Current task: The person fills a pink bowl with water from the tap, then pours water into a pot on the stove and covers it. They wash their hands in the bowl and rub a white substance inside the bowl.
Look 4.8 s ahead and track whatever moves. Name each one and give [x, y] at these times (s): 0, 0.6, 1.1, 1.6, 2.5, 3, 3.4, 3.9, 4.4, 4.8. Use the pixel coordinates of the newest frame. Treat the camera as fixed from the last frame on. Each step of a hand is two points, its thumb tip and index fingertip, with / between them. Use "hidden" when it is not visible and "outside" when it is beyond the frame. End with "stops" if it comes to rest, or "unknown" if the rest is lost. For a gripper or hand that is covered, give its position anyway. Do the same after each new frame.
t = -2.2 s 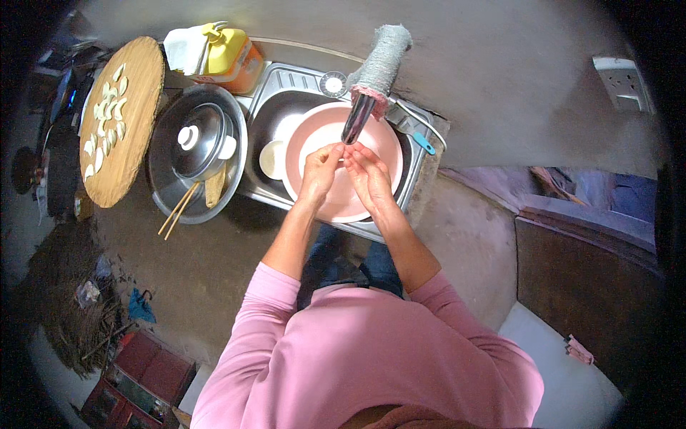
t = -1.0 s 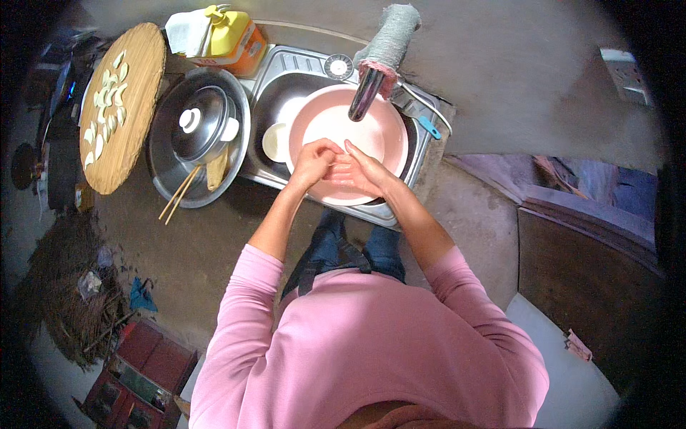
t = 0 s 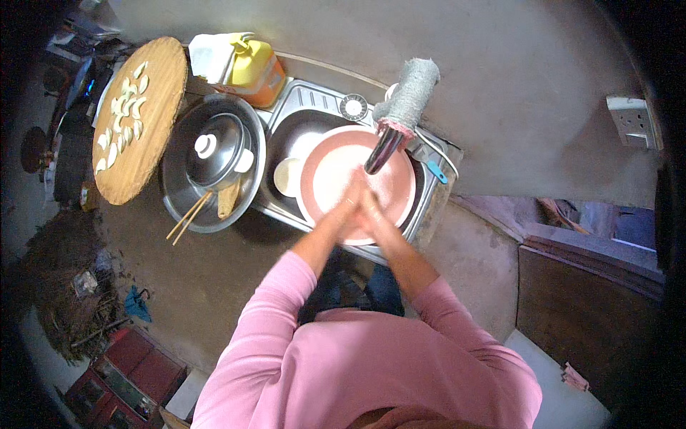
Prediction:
left hand: [359, 175]/[364, 179] [332, 197]/[344, 198] [363, 188]/[369, 185] [363, 197]/[368, 185] [339, 169]/[352, 172] [342, 172]/[354, 178] [339, 174]/[352, 178] [326, 193]/[342, 194] [355, 174]/[360, 179] [345, 173]/[352, 181]
right hand: [364, 173]/[353, 175] [368, 185]/[357, 186] [346, 184]/[343, 189] [368, 174]/[366, 185] [346, 193]/[343, 181] [352, 213]/[345, 193] [351, 212]/[344, 193] [356, 186]/[347, 188] [364, 173]/[355, 171] [354, 180]/[343, 179]

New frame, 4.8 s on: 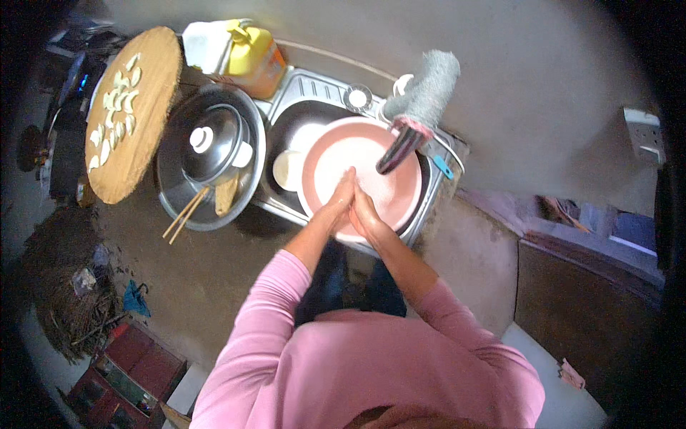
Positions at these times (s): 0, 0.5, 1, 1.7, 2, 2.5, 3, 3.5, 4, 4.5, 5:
pink plastic bowl: [360, 179] [360, 179] [360, 179] [360, 179] [360, 179] [360, 179] [360, 179] [358, 182] [368, 191] [386, 228] [395, 238]
left hand: [350, 168]/[356, 176] [342, 192]/[354, 194] [367, 180]/[370, 181] [345, 188]/[347, 187] [344, 166]/[354, 174] [332, 179]/[342, 183] [355, 166]/[361, 167] [307, 178]/[291, 170] [310, 190]/[305, 183] [334, 245]/[328, 244] [336, 260]/[332, 260]
right hand: [360, 176]/[348, 173] [383, 173]/[375, 174] [340, 186]/[339, 186] [379, 171]/[375, 174] [349, 186]/[344, 176] [368, 179]/[368, 171] [366, 170]/[356, 163] [408, 183]/[419, 173] [426, 203]/[431, 195] [403, 212]/[407, 191] [395, 183]/[396, 184]

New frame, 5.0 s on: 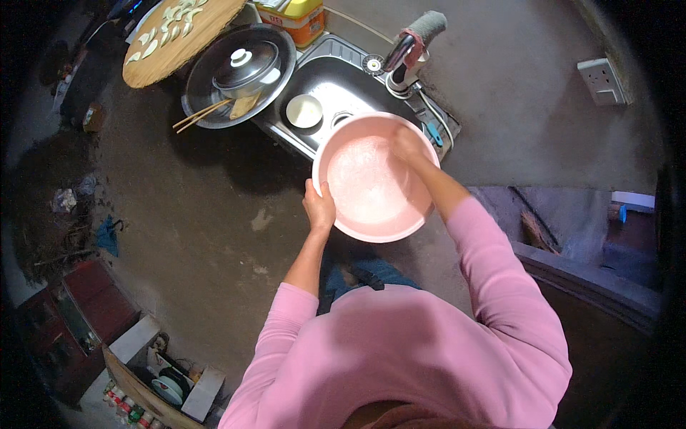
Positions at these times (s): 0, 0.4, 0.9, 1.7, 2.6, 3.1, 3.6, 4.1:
pink plastic bowl: [376, 177] [375, 181] [377, 170] [373, 163] [358, 165] stops
left hand: [318, 185]/[314, 186] [324, 185]/[319, 183] [326, 176]/[321, 178] [315, 166]/[319, 178] [302, 160]/[301, 169] [302, 161]/[302, 172] [302, 166]/[303, 179] [304, 173]/[305, 183]
right hand: [383, 141]/[384, 144] [343, 153]/[343, 152] [373, 144]/[375, 141] [344, 214]/[338, 202] [408, 185]/[410, 177] [353, 217]/[346, 211] [372, 169]/[368, 152] [326, 162]/[325, 152]

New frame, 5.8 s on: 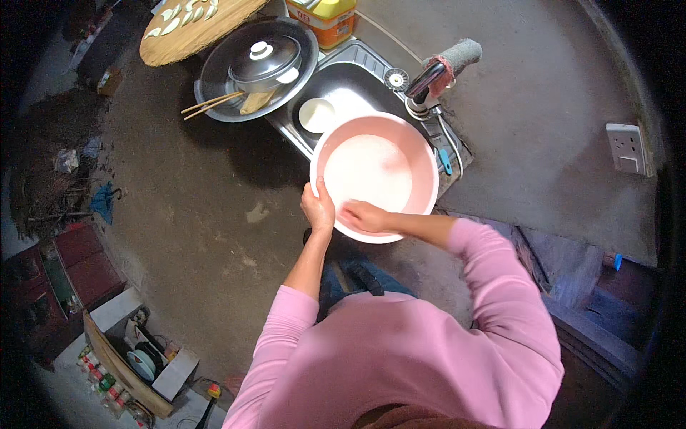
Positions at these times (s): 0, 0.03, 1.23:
right hand: [356, 219]/[353, 218] [348, 210]/[344, 208] [371, 187]/[368, 178]

